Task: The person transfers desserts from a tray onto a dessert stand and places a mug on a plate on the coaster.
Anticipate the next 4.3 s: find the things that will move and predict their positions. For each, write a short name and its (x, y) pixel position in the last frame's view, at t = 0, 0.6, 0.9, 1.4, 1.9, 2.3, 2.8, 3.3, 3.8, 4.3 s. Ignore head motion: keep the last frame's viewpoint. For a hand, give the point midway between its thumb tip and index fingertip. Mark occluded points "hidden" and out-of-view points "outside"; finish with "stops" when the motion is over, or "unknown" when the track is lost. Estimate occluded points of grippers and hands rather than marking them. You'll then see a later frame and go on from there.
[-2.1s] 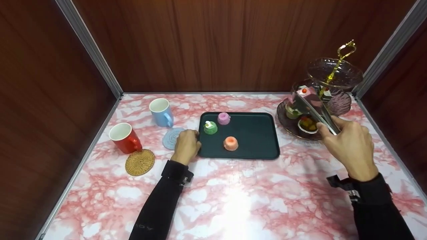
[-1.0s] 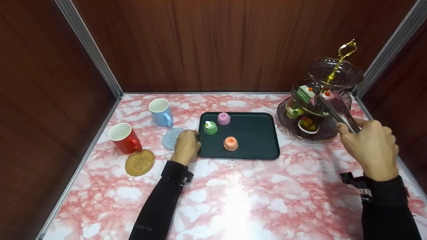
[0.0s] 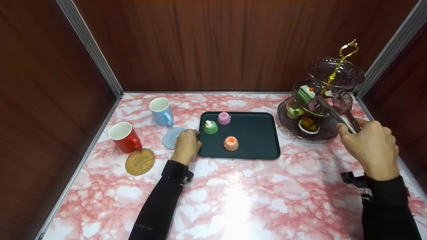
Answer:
metal serving tongs: (339, 114) (337, 112) (334, 110) (322, 112) (308, 116) (293, 121) (270, 131) (258, 141) (253, 146) (253, 146)
right hand: (347, 119) (348, 117) (345, 116) (332, 119) (316, 123) (303, 127) (285, 139) (273, 148) (268, 151) (265, 150)

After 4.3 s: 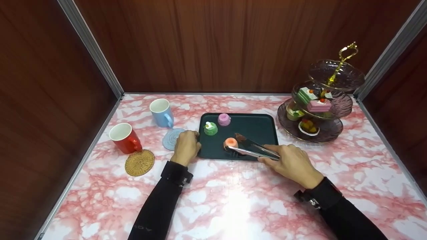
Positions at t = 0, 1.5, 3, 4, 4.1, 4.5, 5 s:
metal serving tongs: (252, 148) (254, 146) (280, 121) (311, 91) (317, 87) (330, 79) (333, 78)
small orange round dessert: (231, 144) (232, 140) (258, 108) (292, 70) (297, 66) (314, 59) (322, 61)
right hand: (265, 151) (268, 153) (294, 129) (324, 100) (328, 96) (341, 91) (345, 87)

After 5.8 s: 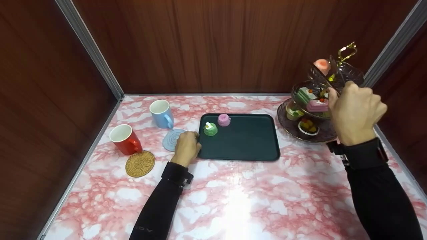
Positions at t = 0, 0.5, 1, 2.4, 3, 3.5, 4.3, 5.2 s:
metal serving tongs: (330, 78) (326, 76) (316, 76) (264, 103) (251, 113) (243, 119) (240, 124) (241, 125)
right hand: (343, 88) (341, 87) (327, 88) (277, 111) (265, 119) (259, 124) (253, 127) (253, 128)

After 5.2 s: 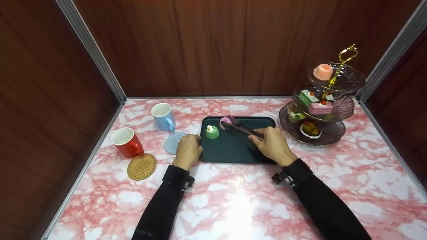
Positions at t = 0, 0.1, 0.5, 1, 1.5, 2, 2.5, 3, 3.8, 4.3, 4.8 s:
metal serving tongs: (242, 128) (242, 128) (244, 128) (249, 126) (256, 123) (268, 121) (287, 111) (302, 103) (328, 97) (343, 95) (362, 98)
small pink round dessert: (225, 123) (226, 123) (226, 122) (231, 120) (235, 117) (247, 111) (263, 95) (276, 84) (303, 70) (319, 68) (339, 70)
right hand: (254, 131) (254, 132) (256, 132) (262, 131) (268, 128) (281, 127) (299, 118) (315, 112) (339, 107) (355, 107) (371, 112)

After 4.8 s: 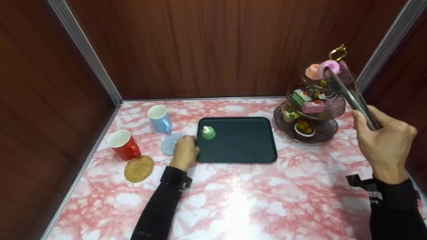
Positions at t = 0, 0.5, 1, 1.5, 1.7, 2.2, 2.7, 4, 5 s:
metal serving tongs: (352, 95) (367, 94) (366, 85) (356, 80) (354, 80) (356, 84) (357, 86) (358, 92) (313, 100)
small pink round dessert: (329, 69) (347, 66) (349, 62) (338, 63) (335, 66) (336, 73) stops
right hand: (360, 109) (373, 105) (370, 95) (365, 86) (364, 86) (365, 90) (365, 93) (367, 99) (326, 105)

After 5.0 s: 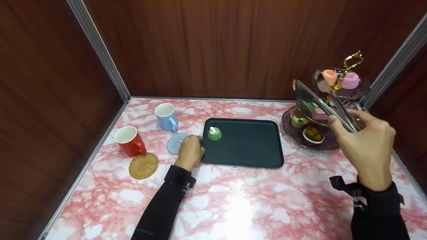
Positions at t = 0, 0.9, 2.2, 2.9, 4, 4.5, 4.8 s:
metal serving tongs: (327, 107) (292, 114) (254, 136) (240, 138) (233, 138) (238, 136) (242, 135)
green dessert with white topping: (214, 133) (214, 133) (214, 133) (214, 133) (214, 133) (218, 130) (221, 127)
right hand: (340, 112) (306, 121) (266, 140) (253, 141) (246, 140) (250, 139) (254, 137)

